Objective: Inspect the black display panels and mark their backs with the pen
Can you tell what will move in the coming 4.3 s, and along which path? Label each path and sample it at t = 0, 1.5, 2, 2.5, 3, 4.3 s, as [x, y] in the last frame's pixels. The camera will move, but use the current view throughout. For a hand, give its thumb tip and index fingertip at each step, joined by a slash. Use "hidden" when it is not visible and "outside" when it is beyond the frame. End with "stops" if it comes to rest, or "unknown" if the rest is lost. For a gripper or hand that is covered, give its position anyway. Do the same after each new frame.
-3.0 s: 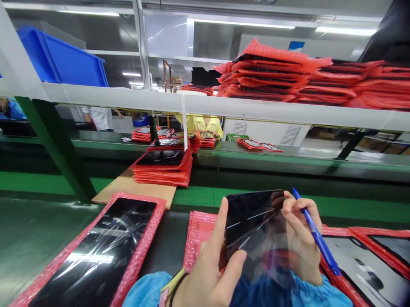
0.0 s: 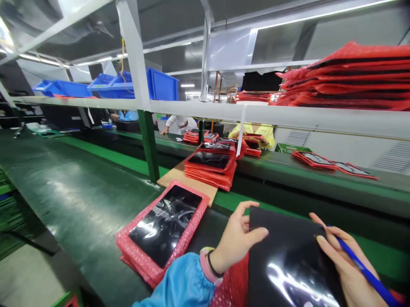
blue pen: [359, 265] [347, 301] [329, 297] [312, 294] outside outside
black display panel: [291, 264] [251, 284] [166, 222] [161, 223] stops
black display panel: hidden hidden [265, 299] [265, 299] [265, 299] [273, 294]
red bubble-wrap sleeve: [236, 286] [255, 285] [168, 226] [164, 226] [162, 223] [162, 223]
left hand: [273, 229]/[260, 206] [242, 270]/[238, 250] [161, 212]/[165, 200] [163, 203]/[162, 192] [233, 271]/[235, 259] [256, 258]/[251, 242]
right hand: [313, 238]/[326, 231] [322, 275]/[317, 267] unknown

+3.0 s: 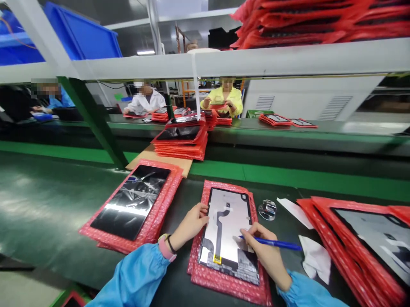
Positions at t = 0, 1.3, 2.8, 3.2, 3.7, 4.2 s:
blue pen: [272, 243] [304, 243] [228, 214] [229, 215] [300, 216] [302, 211]
black display panel: [229, 234] [229, 223] [211, 166] [209, 167] [208, 165] [220, 168]
left hand: [207, 219]/[209, 210] [221, 204]/[219, 194] [213, 160]/[215, 149] [213, 160]/[214, 149] [203, 155]/[203, 145] [203, 155]/[202, 146]
right hand: [240, 227]/[249, 240] [271, 219]/[264, 227] [222, 210]/[208, 189] [223, 209]/[206, 188] [275, 182]/[283, 162] [257, 186]/[251, 180]

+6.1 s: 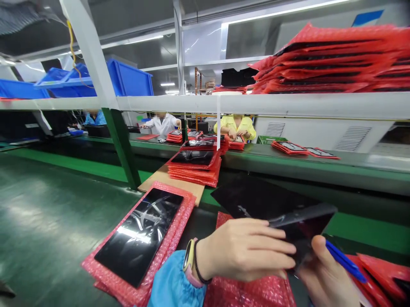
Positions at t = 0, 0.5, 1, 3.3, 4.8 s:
blue pen: hidden hidden [350, 278] outside outside
black display panel: [275, 213] [312, 224] [244, 197] [245, 233] [269, 255]
left hand: [282, 267]/[287, 257] [236, 195]/[235, 202] unknown

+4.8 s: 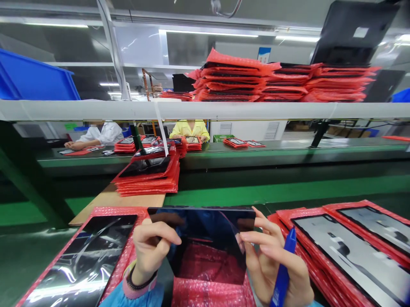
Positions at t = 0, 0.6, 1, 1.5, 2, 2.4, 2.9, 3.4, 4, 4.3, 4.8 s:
blue pen: [285, 269] [288, 238] [277, 224] [268, 215] [277, 220] [276, 220] [260, 217] [236, 236] [258, 232] [263, 234] [263, 236]
black display panel: [205, 243] [227, 251] [224, 249] [217, 252] [216, 257] [219, 257] [219, 270] [207, 283] [203, 286] [200, 279] [115, 284]
red bubble-wrap sleeve: [211, 292] [211, 292] [211, 292] [211, 292] [211, 292] [211, 292] [211, 292] [211, 292] [202, 305] [206, 302] [112, 305]
right hand: [249, 243]/[261, 251] [257, 212]/[275, 212] [249, 206]/[264, 203] [240, 203]/[252, 201] [248, 207]/[259, 203] [247, 204]/[256, 202] [233, 208]/[240, 198] [221, 230]/[224, 226] [244, 224]/[243, 222] [244, 223]/[244, 223] [247, 224]/[245, 221]

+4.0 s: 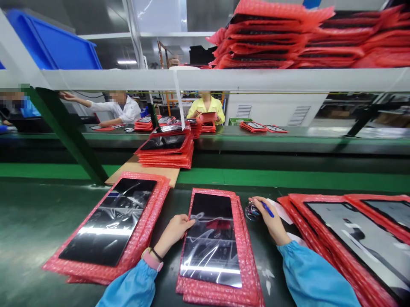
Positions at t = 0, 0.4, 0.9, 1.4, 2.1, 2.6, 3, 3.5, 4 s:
blue pen: [266, 208] [271, 210] [271, 212] [273, 236] [260, 256] [260, 244] [280, 242] [323, 241] [289, 209]
black display panel: [211, 239] [209, 232] [144, 223] [132, 220] [115, 216] stops
black display panel: hidden [220, 241] [220, 241] [220, 241] [220, 241] [222, 239] [214, 222] [219, 186] [213, 179]
red bubble-wrap sleeve: [212, 244] [215, 240] [144, 231] [131, 225] [116, 218] stops
left hand: [199, 219]/[188, 225] [200, 217]/[201, 213] [134, 208]/[137, 189] unknown
right hand: [254, 199]/[253, 198] [254, 199]/[253, 199] [257, 200]/[255, 198] [260, 213]/[249, 206] [232, 246]/[244, 260] [236, 234]/[245, 250] [268, 225]/[251, 234] [265, 198]/[251, 197] [236, 197]/[234, 192]

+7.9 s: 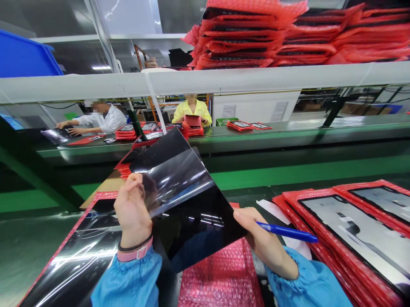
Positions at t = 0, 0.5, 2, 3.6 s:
blue pen: [285, 232] [272, 248] [304, 226] [294, 204]
black display panel: [186, 198] [198, 221] [233, 220] [231, 234]
left hand: [138, 181]/[141, 185] [153, 188]/[166, 188] [199, 222]/[140, 196] [183, 189]/[188, 167]
right hand: [235, 211]/[226, 218] [217, 226]/[212, 218] [265, 201]/[287, 202] [260, 189]/[270, 180]

